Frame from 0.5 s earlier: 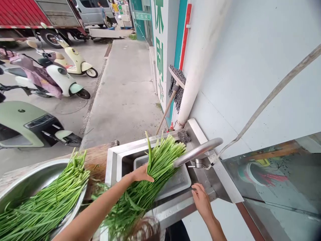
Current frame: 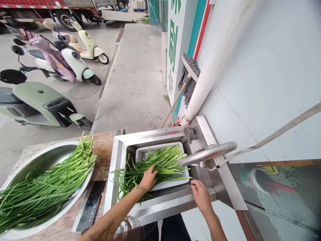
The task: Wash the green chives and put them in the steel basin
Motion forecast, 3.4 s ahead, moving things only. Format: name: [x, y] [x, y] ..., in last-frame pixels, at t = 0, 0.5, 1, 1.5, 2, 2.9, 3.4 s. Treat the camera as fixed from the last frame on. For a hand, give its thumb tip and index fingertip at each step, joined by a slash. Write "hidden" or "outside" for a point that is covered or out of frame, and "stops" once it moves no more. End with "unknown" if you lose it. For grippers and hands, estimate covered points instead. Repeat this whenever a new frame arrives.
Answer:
left hand: [153, 181]/[158, 172] [161, 199]/[165, 191] [158, 203]/[163, 194] [151, 201]/[156, 195] unknown
right hand: [193, 185]/[190, 183] [183, 169]/[181, 170] [178, 156]/[180, 156] [180, 159]/[178, 158] [178, 140]/[178, 141] [172, 163]/[169, 163] [160, 158]/[158, 158]

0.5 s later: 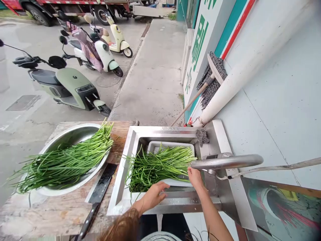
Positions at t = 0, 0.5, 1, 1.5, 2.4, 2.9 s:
left hand: [165, 195]/[170, 189] [161, 198]/[167, 191] [155, 195]/[160, 190] unknown
right hand: [189, 171]/[187, 171] [186, 157]/[187, 157] [188, 160]/[186, 159] [190, 141]/[189, 142] [179, 162]/[176, 162] [168, 155]/[166, 154]

